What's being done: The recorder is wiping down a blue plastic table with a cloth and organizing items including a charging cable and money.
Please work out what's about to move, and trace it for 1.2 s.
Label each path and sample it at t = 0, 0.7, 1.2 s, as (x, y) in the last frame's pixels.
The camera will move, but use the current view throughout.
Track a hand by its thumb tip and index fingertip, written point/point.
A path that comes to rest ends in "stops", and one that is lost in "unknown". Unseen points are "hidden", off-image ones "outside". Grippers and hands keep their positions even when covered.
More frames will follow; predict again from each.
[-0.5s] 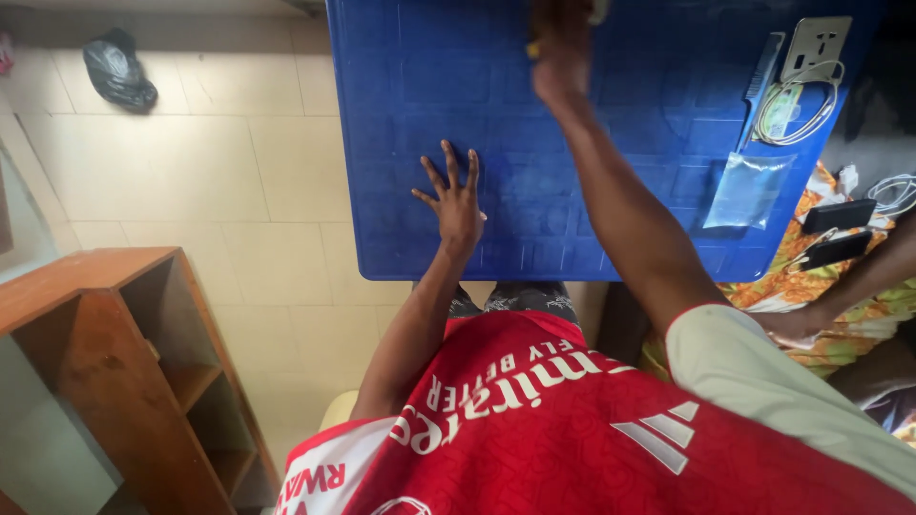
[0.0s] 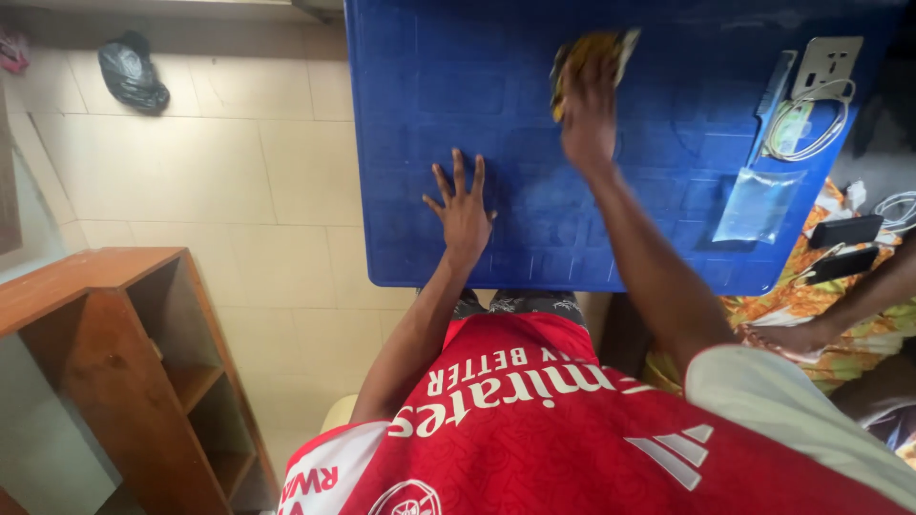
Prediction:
yellow and black cloth: (593, 66) (602, 26) (446, 23)
left hand: (495, 215)/(481, 157) (463, 156)/(437, 86) (454, 162)/(427, 94)
right hand: (570, 102)/(570, 61) (582, 64)/(585, 26) (453, 49)/(441, 17)

